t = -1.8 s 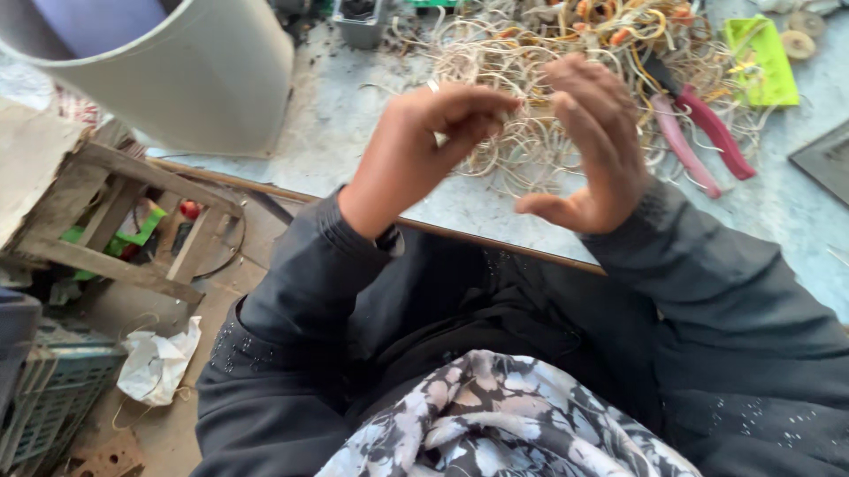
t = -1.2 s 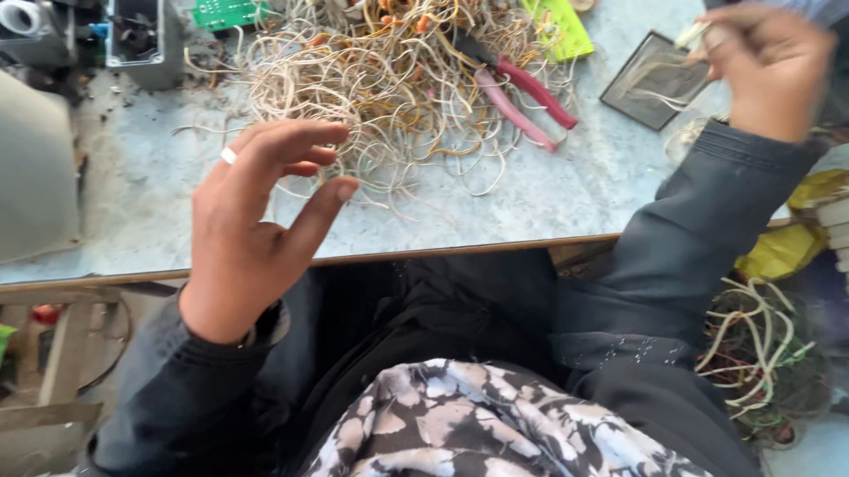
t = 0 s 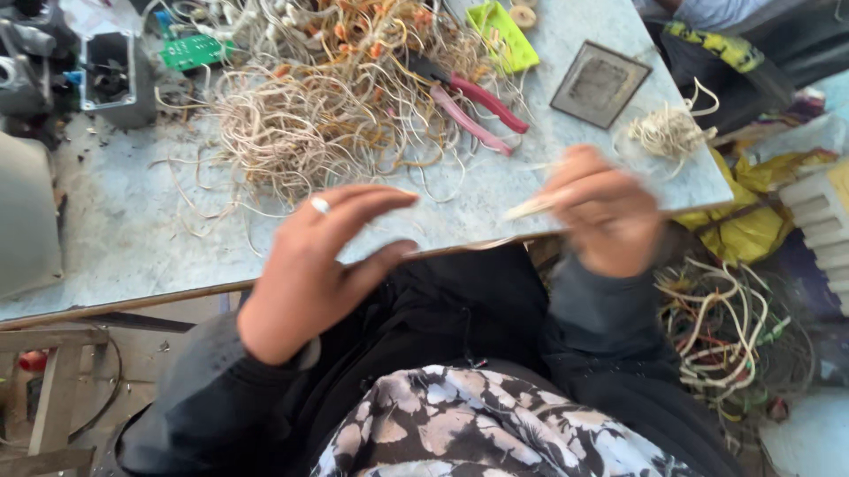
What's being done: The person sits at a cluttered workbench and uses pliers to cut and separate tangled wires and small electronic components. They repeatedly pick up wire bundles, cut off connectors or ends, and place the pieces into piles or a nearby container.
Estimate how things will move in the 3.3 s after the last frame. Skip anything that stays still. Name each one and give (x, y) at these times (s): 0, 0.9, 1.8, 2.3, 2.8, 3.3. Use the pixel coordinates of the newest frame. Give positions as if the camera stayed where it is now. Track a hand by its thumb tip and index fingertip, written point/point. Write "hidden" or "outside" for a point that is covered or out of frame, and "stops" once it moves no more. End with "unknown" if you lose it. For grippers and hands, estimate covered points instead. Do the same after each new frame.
short knotted white wire: (531, 208) (698, 71) hidden hidden hidden hidden
large tangle of thin beige wires: (295, 133) (295, 133) (295, 133) (300, 126) (274, 104) (300, 72)
left hand: (409, 249)/(404, 201) (323, 219)/(307, 177) (162, 206)/(88, 166) (289, 173)/(271, 137) (248, 122)/(231, 72) (301, 122)/(266, 22)
right hand: (547, 212)/(564, 200) (691, 65)/(710, 46) (605, 121)/(656, 62) (461, 151)/(457, 70) (325, 137)/(288, 74) (326, 42)/(296, 22)

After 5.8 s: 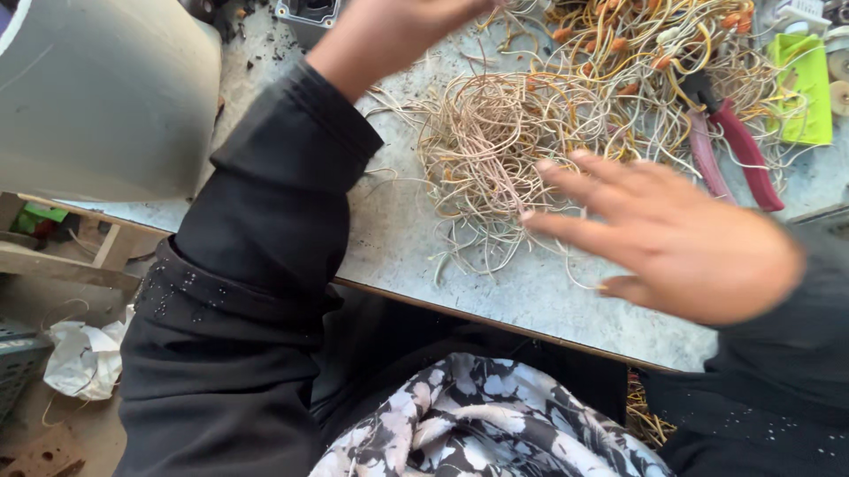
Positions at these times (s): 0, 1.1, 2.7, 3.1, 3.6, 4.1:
large tangle of thin beige wires: (488, 143) (484, 163) (474, 14) (508, 29) (524, 37) (535, 59)
left hand: (489, 48)/(483, 1) (508, 128)/(520, 58) outside outside outside (523, 23)/(534, 13)
right hand: (608, 291)/(539, 216) (554, 88)/(546, 83) outside (611, 23)/(610, 1) (666, 19)/outside (552, 55)/(569, 18)

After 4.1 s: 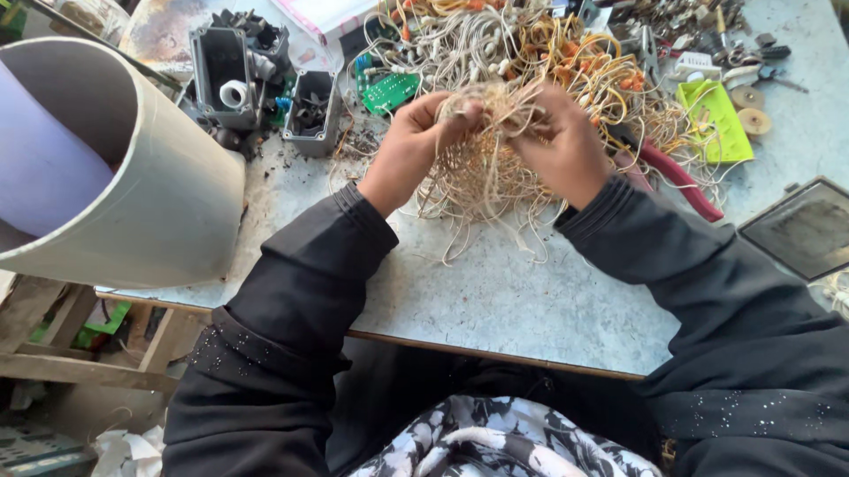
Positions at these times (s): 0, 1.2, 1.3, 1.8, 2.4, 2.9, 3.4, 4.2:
large tangle of thin beige wires: (488, 139) (490, 131) (495, 122) (483, 117) (533, 88) (485, 131) (527, 99) (505, 111)
left hand: (470, 115)/(481, 104) (513, 198)/(474, 56) (517, 189)/(478, 58) (494, 137)/(467, 72) (447, 218)/(457, 126) (460, 147)/(454, 121) (444, 156)/(438, 123) (459, 142)/(453, 135)
right hand: (502, 133)/(510, 104) (495, 150)/(489, 116) (494, 136)/(497, 98) (466, 203)/(500, 71) (553, 105)/(552, 57) (465, 199)/(479, 91) (539, 117)/(550, 54) (488, 152)/(523, 71)

